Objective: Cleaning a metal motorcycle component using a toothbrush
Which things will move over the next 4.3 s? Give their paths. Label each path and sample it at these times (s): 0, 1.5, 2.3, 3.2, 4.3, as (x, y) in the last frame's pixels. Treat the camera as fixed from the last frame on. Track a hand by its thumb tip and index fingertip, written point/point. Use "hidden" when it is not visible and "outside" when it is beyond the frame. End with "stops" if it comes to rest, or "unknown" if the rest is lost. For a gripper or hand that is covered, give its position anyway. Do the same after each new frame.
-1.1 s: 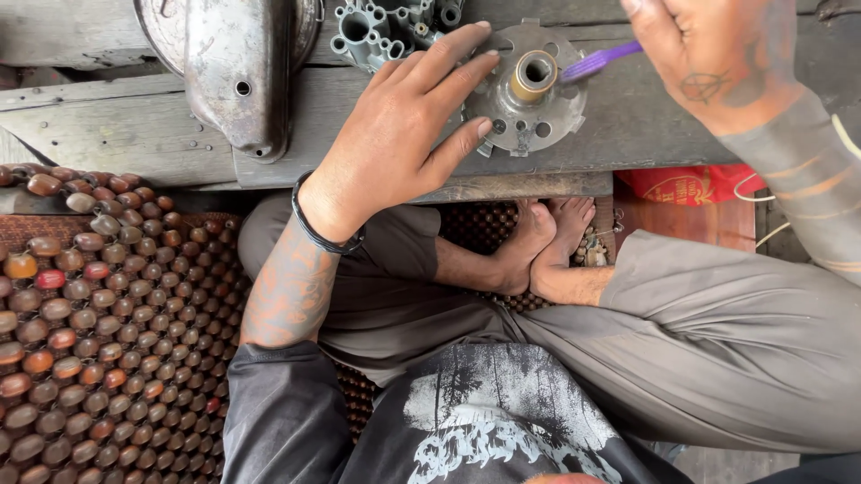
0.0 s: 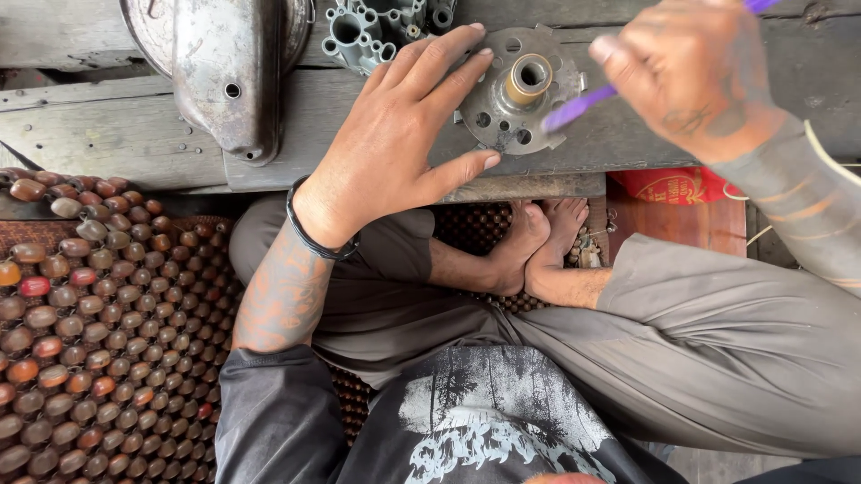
purple toothbrush: (632, 81) (620, 95) (601, 57) (622, 42) (631, 63)
left hand: (496, 157)/(486, 53) (458, 142)/(486, 60) (441, 131)/(486, 54) (442, 126)/(493, 61) (495, 154)/(494, 43)
right hand: (603, 41)/(650, 76) (608, 43)/(651, 80) (592, 10)/(637, 26) outside/(657, 31) (583, 37)/(607, 62)

